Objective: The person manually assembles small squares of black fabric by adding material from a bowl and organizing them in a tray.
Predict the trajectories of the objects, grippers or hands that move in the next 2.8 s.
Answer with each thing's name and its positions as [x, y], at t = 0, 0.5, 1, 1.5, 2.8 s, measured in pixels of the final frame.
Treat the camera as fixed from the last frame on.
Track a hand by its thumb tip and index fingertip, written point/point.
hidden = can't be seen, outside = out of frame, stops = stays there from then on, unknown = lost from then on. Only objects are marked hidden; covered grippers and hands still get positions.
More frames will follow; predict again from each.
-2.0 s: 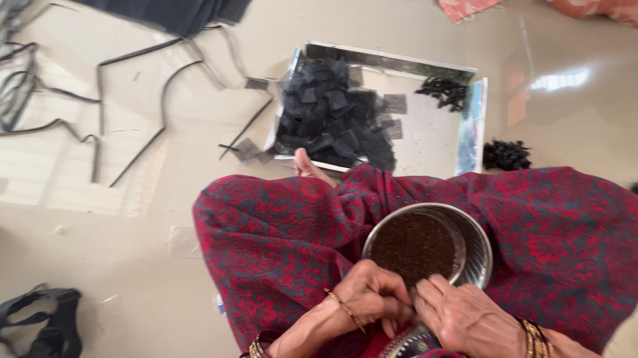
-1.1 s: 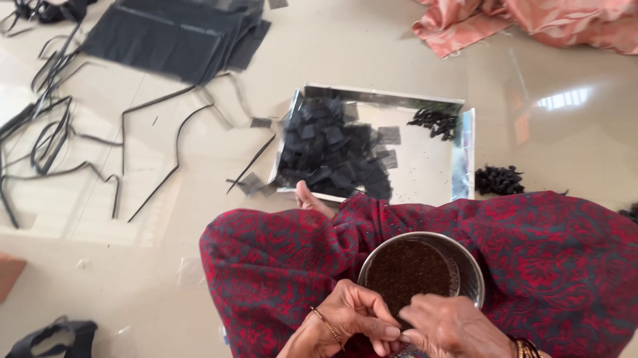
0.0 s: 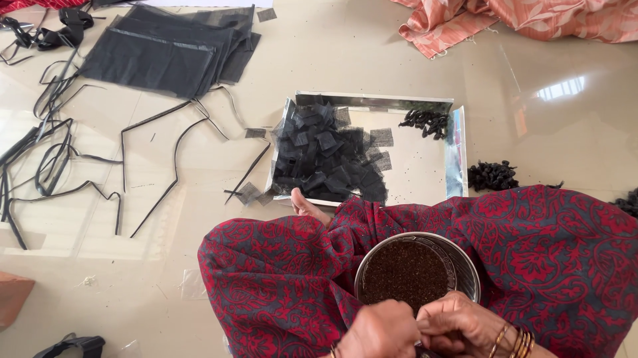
black fabric piece twisted into a bundle: [418, 343] [417, 340] [410, 336] [428, 317] [427, 317]
left hand: [410, 341]/[408, 337] [405, 340]/[411, 332] [405, 344]/[401, 336] [423, 328]/[422, 325] [419, 324]/[420, 322]
right hand: [425, 325]/[432, 339] [436, 347]/[439, 338] [430, 353]/[431, 338] [436, 318]/[460, 336] [433, 320]/[440, 321]

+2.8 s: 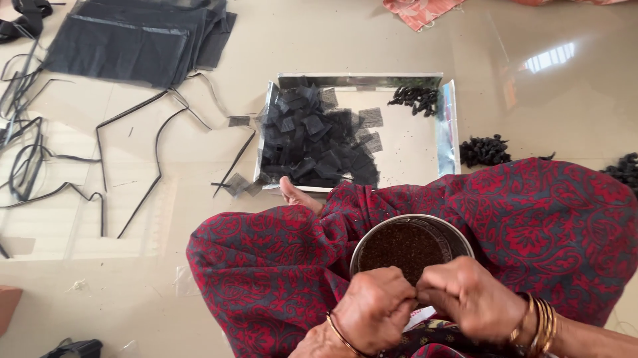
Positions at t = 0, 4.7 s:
left hand: [408, 304]/[409, 302] [349, 163]/[334, 164]
right hand: [422, 299]/[429, 299] [415, 283]/[415, 277]

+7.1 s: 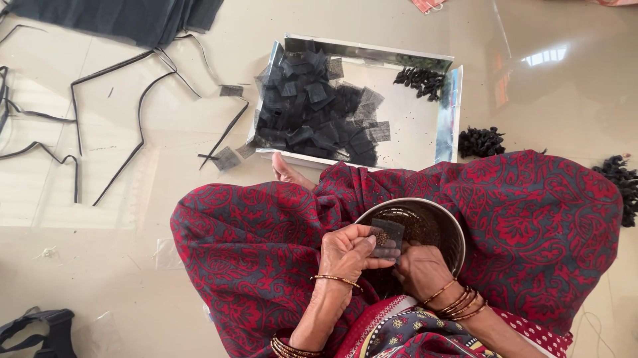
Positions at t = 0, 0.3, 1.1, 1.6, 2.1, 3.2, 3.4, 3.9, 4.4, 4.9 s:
small black mesh fabric square: [386, 238] [385, 240] [401, 247] [403, 253] [403, 258] [400, 256] stops
left hand: [373, 236]/[384, 232] [373, 235]/[383, 233] [387, 241]/[397, 241] [389, 252]/[391, 250] [394, 251]/[392, 254] [401, 269]/[400, 244] [401, 260]/[402, 242] [399, 250]/[398, 247] stops
right hand: [401, 273]/[402, 266] [417, 265]/[417, 262] [423, 246]/[415, 240] [414, 253]/[415, 254] [416, 255]/[413, 254] [424, 249]/[415, 245] [423, 251]/[414, 249] [415, 255]/[407, 248] [411, 261]/[402, 240] [417, 256]/[405, 249]

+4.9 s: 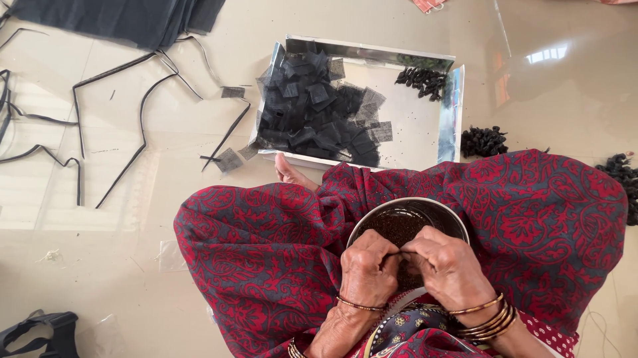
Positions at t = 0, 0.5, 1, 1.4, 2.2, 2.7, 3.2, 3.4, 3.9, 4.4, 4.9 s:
small black mesh fabric square: [402, 253] [401, 259] [400, 259] [396, 257] [401, 264] [403, 280] [410, 288] [417, 289] [406, 293] [403, 305] [412, 274]
left hand: [395, 254]/[395, 250] [395, 261]/[390, 258] [397, 261]/[393, 258] [389, 255]/[389, 251] [400, 266]/[395, 263] [398, 277]/[397, 271] [403, 294]/[405, 290] [404, 309]/[405, 299] [402, 302]/[393, 297] [392, 304]/[387, 287] [403, 282]/[406, 277]
right hand: [417, 256]/[405, 250] [412, 259]/[408, 257] [403, 280]/[398, 265] [406, 259]/[401, 256] [411, 266]/[403, 257] [435, 308]/[401, 264] [427, 297]/[429, 289] [419, 284]/[426, 296] [436, 322]/[410, 288] [443, 331]/[412, 301] [418, 269]/[422, 284]

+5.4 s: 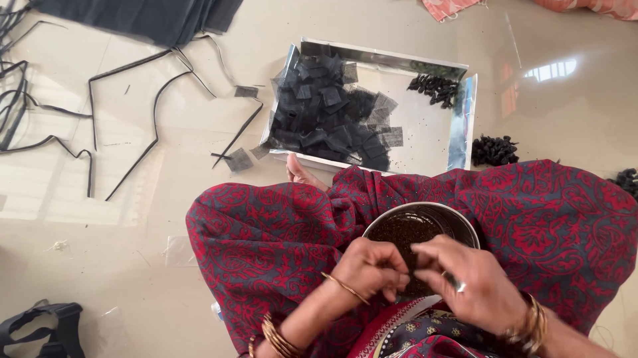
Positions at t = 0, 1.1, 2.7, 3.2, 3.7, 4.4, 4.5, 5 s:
small black mesh fabric square: [412, 277] [410, 280] [405, 106] [412, 100] stops
small black mesh fabric square: [392, 137] [392, 137] [392, 137] [392, 137] [391, 139] [378, 219] [379, 234] [393, 260]
left hand: [402, 274]/[399, 274] [400, 290]/[402, 283] [387, 106]/[388, 113] [402, 101]/[397, 104] [384, 139]/[383, 134] [371, 211]/[369, 204] [370, 224]/[370, 216] [386, 244]/[390, 239]
right hand: [422, 274]/[417, 260] [423, 288]/[414, 271] unknown

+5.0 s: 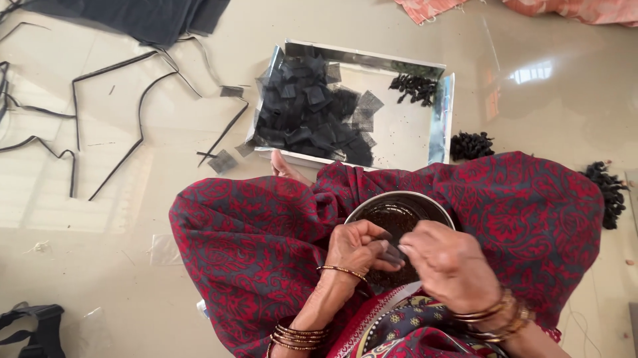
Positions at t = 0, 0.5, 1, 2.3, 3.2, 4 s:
left hand: [383, 241]/[387, 235] [379, 246]/[384, 243] [383, 252]/[387, 250] [381, 263]/[389, 250] [381, 259]/[381, 254] [373, 253]/[372, 252]
right hand: [405, 249]/[404, 244] [418, 248]/[431, 249] [408, 258]/[402, 254] [400, 262]/[398, 257] [397, 261]/[396, 253] [388, 277]/[378, 251]

